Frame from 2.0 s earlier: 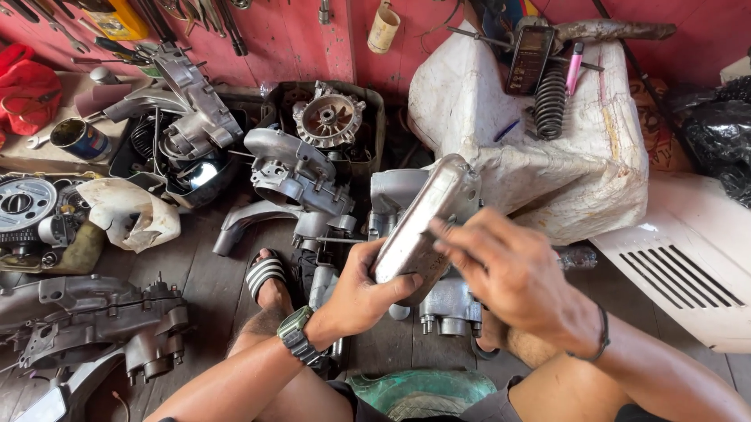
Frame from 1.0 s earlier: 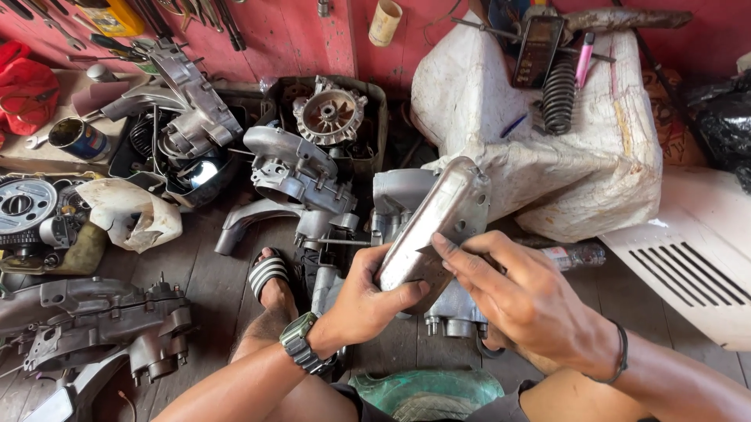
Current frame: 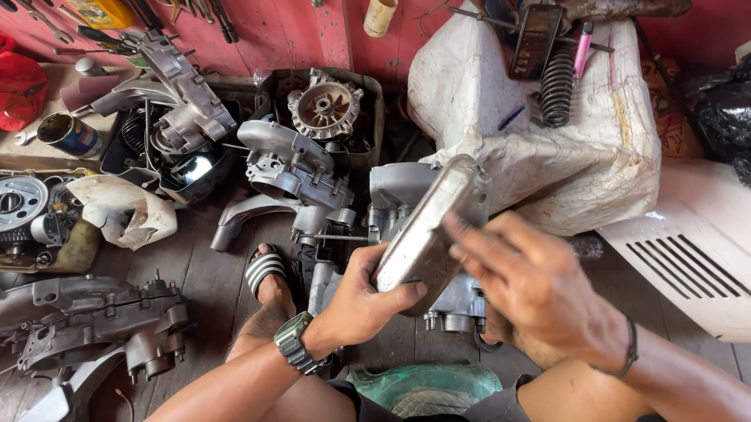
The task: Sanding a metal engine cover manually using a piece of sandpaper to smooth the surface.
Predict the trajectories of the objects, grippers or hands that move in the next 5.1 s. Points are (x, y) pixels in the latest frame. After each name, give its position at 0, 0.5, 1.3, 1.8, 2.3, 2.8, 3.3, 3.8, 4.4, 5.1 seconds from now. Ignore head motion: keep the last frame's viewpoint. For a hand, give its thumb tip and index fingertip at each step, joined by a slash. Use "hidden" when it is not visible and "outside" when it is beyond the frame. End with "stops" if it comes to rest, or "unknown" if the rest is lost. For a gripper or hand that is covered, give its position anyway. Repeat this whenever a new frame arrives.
dark folded piece of sandpaper: (445, 229) (444, 234) (430, 242) (432, 241) (437, 239) (438, 240) (445, 235) (452, 226) (453, 224) (469, 184)
left hand: (417, 292)/(424, 261) (417, 293)/(425, 270) (414, 294)/(422, 272) (412, 297)/(420, 273) (413, 295)/(423, 267) (416, 296)/(427, 270) (414, 297)/(426, 268) (412, 299)/(424, 266) (413, 300)/(426, 272) (407, 278)/(411, 240)
right hand: (464, 250)/(448, 216) (465, 257)/(446, 220) (460, 263)/(443, 226) (462, 260)/(447, 225) (460, 258)/(448, 223) (461, 259)/(449, 224) (463, 254)/(452, 222) (472, 249)/(463, 214) (472, 252)/(456, 219) (424, 190)/(419, 96)

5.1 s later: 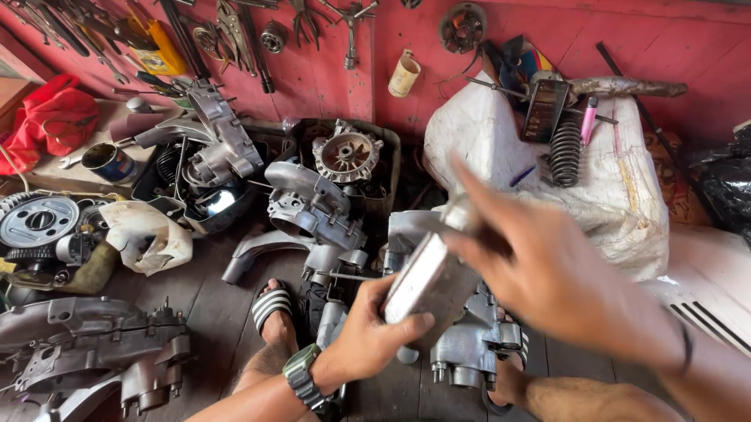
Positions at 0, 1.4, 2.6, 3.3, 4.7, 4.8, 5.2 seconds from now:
silver oblong metal engine cover: (434, 272) (442, 275) (444, 282) stops
dark folded piece of sandpaper: (490, 240) (461, 258) (463, 276) (461, 277) (448, 298) (467, 273) (459, 295)
left hand: (422, 324)/(427, 286) (427, 336)/(436, 306) (429, 345)/(437, 323) (427, 344)/(438, 316) (428, 350)/(438, 324) stops
right hand: (449, 242)/(449, 161) (482, 286)/(465, 268) (486, 303)/(461, 278) (489, 297)/(469, 271) (488, 313)/(464, 289) (492, 299)/(472, 276) (484, 306)/(474, 284)

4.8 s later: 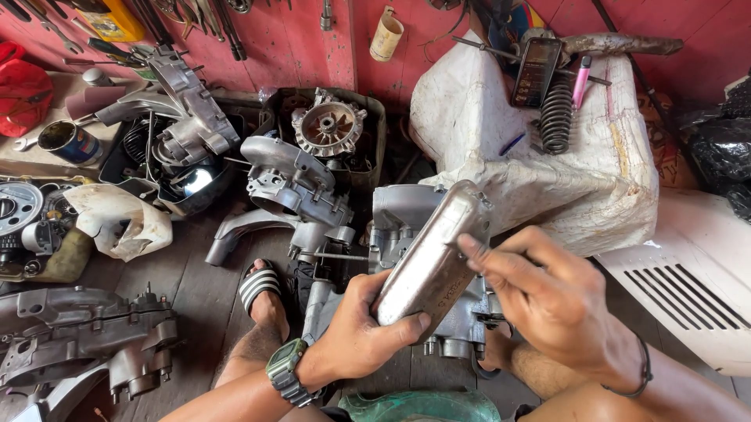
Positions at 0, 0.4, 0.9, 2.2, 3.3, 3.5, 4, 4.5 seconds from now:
dark folded piece of sandpaper: (455, 247) (447, 270) (445, 274) (458, 263) (458, 267) (446, 272) (452, 262) (454, 262)
left hand: (417, 327)/(428, 294) (420, 327)/(429, 298) (419, 327)/(426, 300) (417, 329)/(424, 304) (417, 327)/(423, 302) (416, 326)/(424, 298) (416, 327)/(423, 297) (417, 331)/(420, 308)
right hand: (482, 273)/(460, 250) (474, 281)/(463, 258) (464, 320)/(449, 277) (468, 294)/(460, 270) (467, 295)/(460, 272) (465, 295)/(457, 274) (470, 291)/(462, 278) (469, 294)/(465, 279)

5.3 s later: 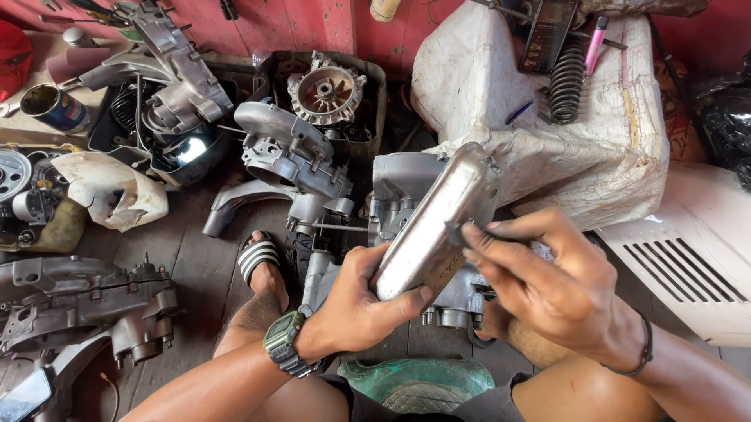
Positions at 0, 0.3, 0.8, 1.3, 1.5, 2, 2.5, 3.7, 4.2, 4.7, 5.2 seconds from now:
silver oblong metal engine cover: (435, 225) (434, 227) (435, 226) (435, 225) (433, 226) (434, 227) (433, 229) (435, 231) (414, 245) (338, 264) (268, 287)
dark folded piece of sandpaper: (459, 233) (453, 242) (461, 233) (461, 229) (464, 240) (461, 249) (442, 254) (443, 257) (440, 263) (352, 299) (292, 324)
left hand: (419, 302)/(424, 275) (420, 301)/(422, 280) (421, 301)/(422, 280) (418, 302)/(423, 276) (417, 301)/(425, 274) (418, 303)/(425, 276) (418, 303)/(425, 278) (417, 305)/(422, 280) (400, 324)/(401, 301) (339, 358)/(338, 332) (283, 388)/(281, 347)
right hand: (472, 264)/(467, 249) (470, 266)/(465, 246) (474, 260)/(472, 240) (474, 259)/(471, 241) (467, 269)/(463, 248) (468, 273)/(463, 250) (465, 278)/(457, 255) (465, 276)/(459, 257) (450, 282)/(442, 267) (388, 314)/(362, 301) (339, 337)/(300, 329)

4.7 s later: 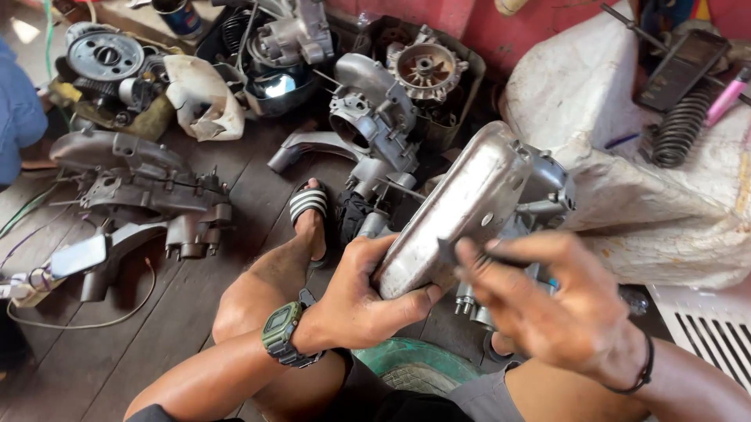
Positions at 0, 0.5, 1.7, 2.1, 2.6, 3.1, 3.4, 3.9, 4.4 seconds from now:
silver oblong metal engine cover: (453, 213) (378, 214) (422, 219) (441, 217) (448, 219) (450, 220) (469, 226) (499, 237) (520, 237)
dark folded piece of sandpaper: (453, 251) (389, 255) (444, 238) (431, 278) (435, 280) (448, 267) (464, 269) (495, 278) (506, 277)
left hand: (428, 299)/(430, 276) (366, 307)/(370, 273) (399, 310)/(407, 274) (418, 312)/(428, 273) (421, 313)/(433, 270) (423, 314)/(433, 271) (437, 319)/(452, 276) (461, 323)/(477, 275) (481, 316)/(498, 275)
right hand: (480, 278)/(469, 254) (425, 283)/(402, 259) (464, 274)/(458, 256) (474, 295)/(457, 270) (468, 291)/(461, 275) (483, 284)/(473, 265) (497, 289)/(488, 270) (527, 297)/(520, 276) (535, 303)/(532, 276)

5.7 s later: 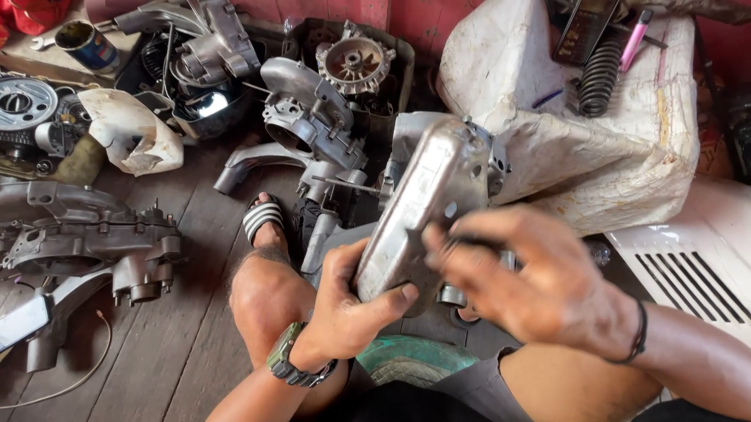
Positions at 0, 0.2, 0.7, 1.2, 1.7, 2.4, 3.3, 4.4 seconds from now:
silver oblong metal engine cover: (422, 213) (416, 215) (412, 218) (427, 227) (444, 232) (479, 225) (458, 224) (444, 215)
dark folded piece of sandpaper: (427, 238) (424, 217) (422, 219) (440, 233) (464, 245) (455, 287) (457, 255) (453, 254)
left hand: (402, 298)/(411, 254) (399, 298)/(406, 252) (395, 301)/(404, 259) (412, 316)/(416, 274) (426, 324)/(429, 290) (457, 321)/(453, 298) (446, 309)/(448, 274) (441, 292)/(437, 278)
right hand: (449, 257)/(441, 234) (448, 253)/(437, 225) (447, 261)/(436, 232) (461, 268)/(455, 246) (477, 283)/(473, 258) (490, 304)/(485, 277) (476, 289)/(468, 264) (476, 279)/(461, 253)

